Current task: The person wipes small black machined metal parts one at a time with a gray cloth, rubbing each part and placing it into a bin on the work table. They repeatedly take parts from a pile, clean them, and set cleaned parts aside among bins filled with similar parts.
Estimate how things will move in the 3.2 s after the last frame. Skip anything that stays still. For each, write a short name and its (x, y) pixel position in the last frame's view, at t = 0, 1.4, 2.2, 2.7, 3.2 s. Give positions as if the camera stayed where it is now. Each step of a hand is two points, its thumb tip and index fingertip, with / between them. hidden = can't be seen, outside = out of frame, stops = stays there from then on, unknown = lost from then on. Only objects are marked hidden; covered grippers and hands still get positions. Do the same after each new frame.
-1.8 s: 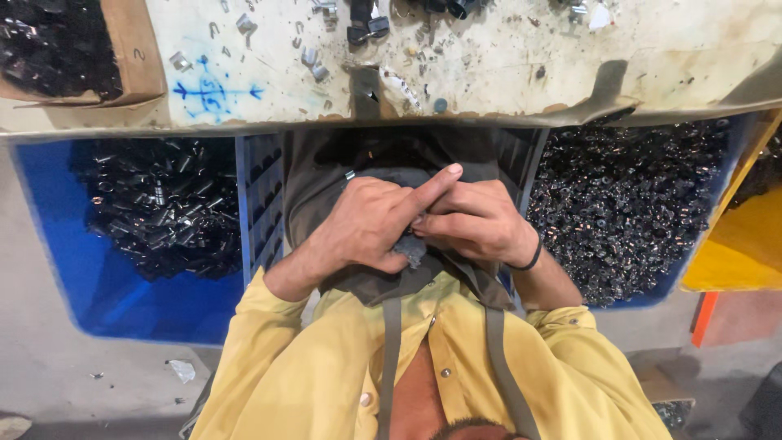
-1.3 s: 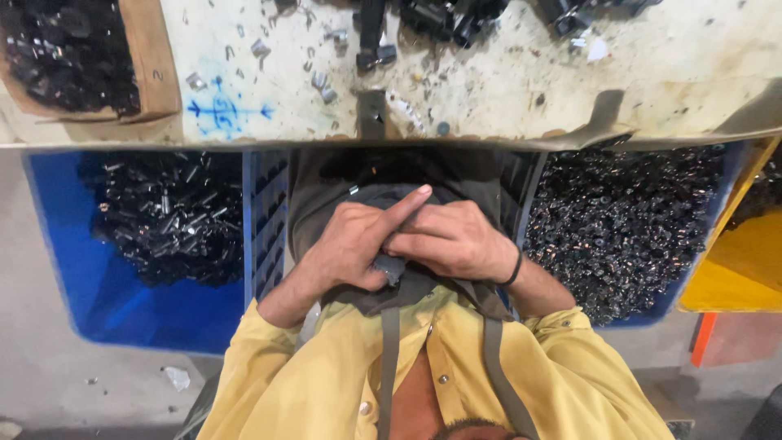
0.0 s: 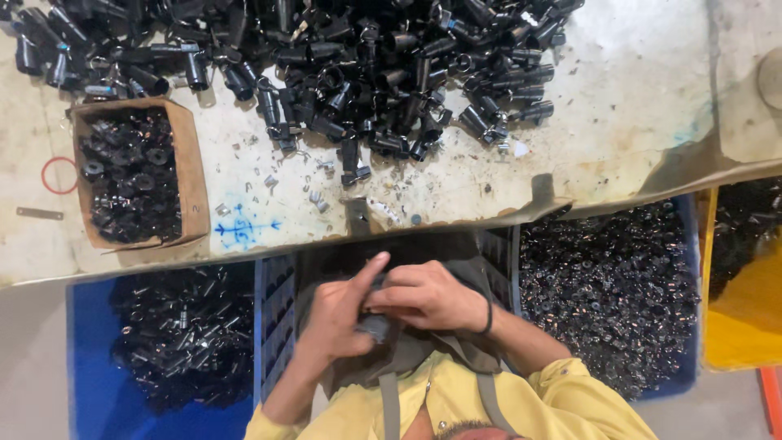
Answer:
gray cloth: (373, 328) (410, 324) (377, 319) hidden hidden
black cylindrical part: hidden (405, 295) (392, 282) hidden hidden
left hand: (367, 323)/(379, 253) (414, 314)/(410, 240) (366, 320)/(373, 248) (247, 183)/(231, 160) unknown
right hand: (390, 320)/(370, 305) (427, 297)/(428, 289) (408, 297)/(400, 290) (450, 253)/(432, 250) (449, 260)/(421, 251)

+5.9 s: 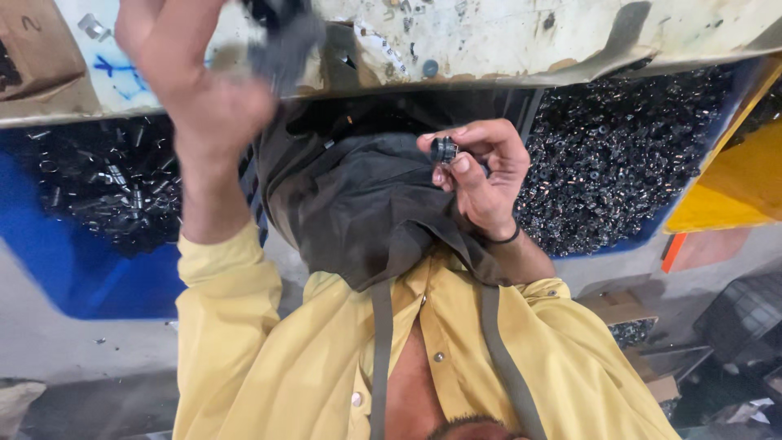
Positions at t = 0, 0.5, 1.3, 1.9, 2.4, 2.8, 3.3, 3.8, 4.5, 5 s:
gray cloth: hidden (410, 219) (205, 136) outside (418, 200) (424, 201) (173, 133) (264, 156) (386, 186) (403, 187)
black cylindrical part: hidden hidden hidden outside (412, 162) hidden hidden hidden hidden hidden
black cylindrical part: hidden hidden hidden hidden hidden hidden hidden hidden (368, 162) (391, 159)
handful of small black inserts: (445, 150) (442, 143) (438, 131) (488, 107) (477, 107) (468, 106) (455, 106) (471, 135) (446, 133) (430, 152)
right hand: (462, 157)/(462, 136) (420, 188)/(427, 181) (449, 98)/(423, 93) (517, 106)/(491, 80) (424, 174)/(443, 157) (427, 179)/(426, 168) (488, 95)/(466, 76) (485, 128)/(461, 106) (461, 142)/(445, 117) (448, 152)/(445, 136)

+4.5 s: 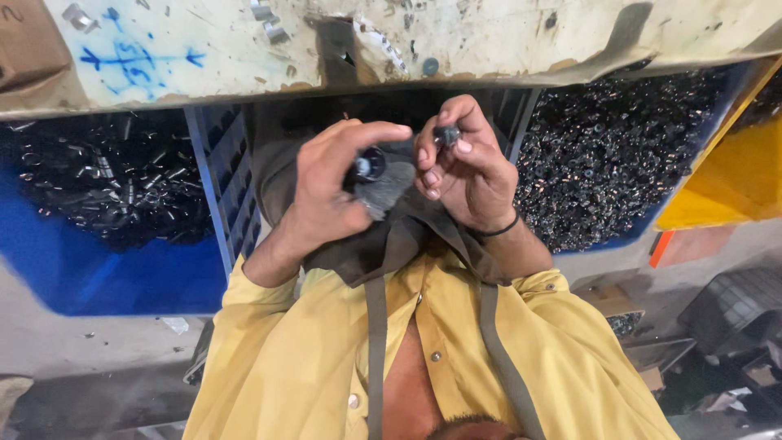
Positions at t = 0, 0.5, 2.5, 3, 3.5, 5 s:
gray cloth: (386, 189) (403, 189) hidden hidden hidden (460, 212)
black cylindrical part: (368, 165) (390, 161) hidden hidden hidden hidden
handful of small black inserts: (446, 136) (429, 153) hidden hidden hidden hidden
handful of small black inserts: hidden hidden hidden (577, 223) (602, 223) (563, 189)
left hand: (402, 176)/(397, 137) (406, 188)/(408, 154) unknown
right hand: (461, 145)/(445, 119) (447, 153)/(445, 138) (573, 183)/(618, 208) (603, 212)/(613, 202) (627, 219)/(623, 212) (578, 181)/(573, 173)

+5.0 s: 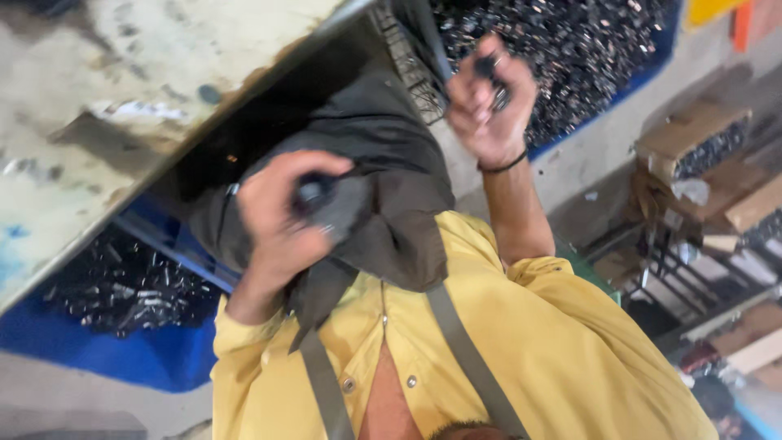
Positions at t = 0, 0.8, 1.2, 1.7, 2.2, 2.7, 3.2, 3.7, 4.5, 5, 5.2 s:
gray cloth: (343, 208) (340, 223) (335, 245) (87, 312) (47, 130) (224, 262) (293, 246) (312, 274) (320, 284) (323, 291) (273, 290)
black cylindrical part: hidden hidden hidden hidden hidden (196, 234) (268, 214) hidden hidden hidden hidden
handful of small black inserts: (491, 81) (379, 200) (347, 185) (303, 164) (318, 161) (308, 166) (310, 212) hidden hidden hidden hidden
left hand: (355, 187)/(337, 161) (336, 215)/(308, 141) (334, 246)/(300, 147) (118, 300)/outside outside (244, 248)/(218, 203) (307, 222)/(229, 138) (329, 262)/(263, 189) (336, 289)/(276, 191) (334, 291)/(286, 207) (277, 294)/(224, 218)
right hand: (506, 60)/(491, 55) (329, 196)/(325, 190) (331, 208)/(313, 214) (280, 128)/(270, 147) (323, 125)/(290, 135) (304, 155)/(303, 132) (289, 234)/(300, 195) (317, 230)/(306, 231) (301, 263)/(284, 261) (315, 265)/(294, 267) (301, 260)/(273, 256)

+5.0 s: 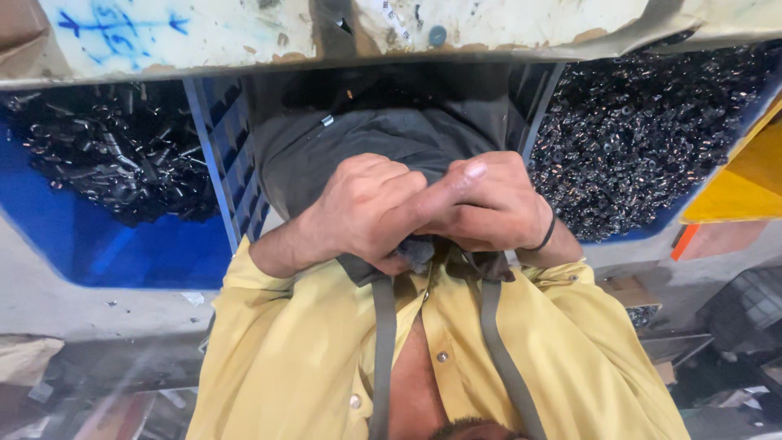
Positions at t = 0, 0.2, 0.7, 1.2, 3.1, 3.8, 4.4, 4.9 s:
gray cloth: (417, 252) (371, 227) outside outside outside (428, 208) (259, 160) hidden
handful of small black inserts: hidden hidden (449, 177) (447, 157) (492, 150) (492, 143) (493, 135) (477, 127)
left hand: (404, 259)/(460, 168) (356, 234)/(392, 145) outside outside outside (424, 199)/(468, 95) (263, 181)/(235, 90) outside
right hand: (428, 227)/(423, 217) (404, 217)/(396, 199) (454, 132)/(431, 126) (465, 119)/(430, 111) (503, 133)/(488, 105) (439, 161)/(442, 162) (542, 86)/(485, 94) (499, 114)/(479, 64)

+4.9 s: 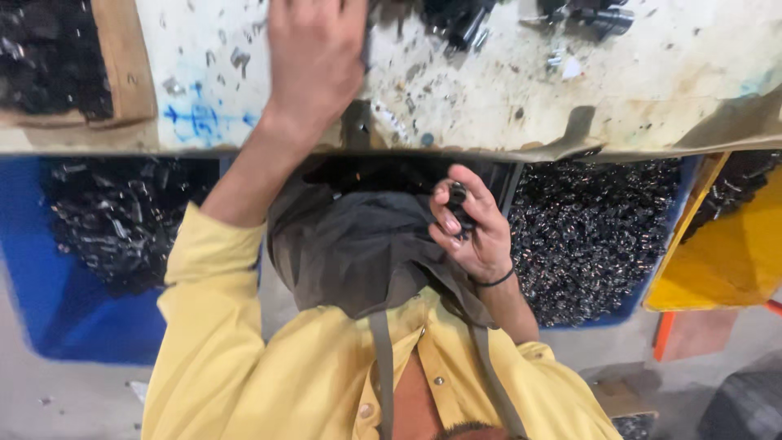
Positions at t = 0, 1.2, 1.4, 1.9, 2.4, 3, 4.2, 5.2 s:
gray cloth: hidden (415, 247) (413, 236) (220, 226) (358, 6) (416, 239) (414, 265) (279, 120)
handful of small black inserts: (458, 208) hidden hidden (489, 169) (476, 201) (448, 216) hidden (447, 216)
left hand: (336, 39)/(348, 16) (404, 243)/(451, 149) (400, 240)/(446, 148) (240, 230)/(206, 166) (335, 34)/(331, 7) (421, 222)/(422, 167) (398, 267)/(440, 184) (291, 106)/(295, 96)
right hand: (474, 199)/(458, 165) (423, 216)/(426, 211) (422, 214)/(423, 203) (497, 155)/(486, 135) (499, 183)/(458, 172) (458, 220)/(468, 207) (423, 243)/(419, 235) (468, 203)/(446, 200)

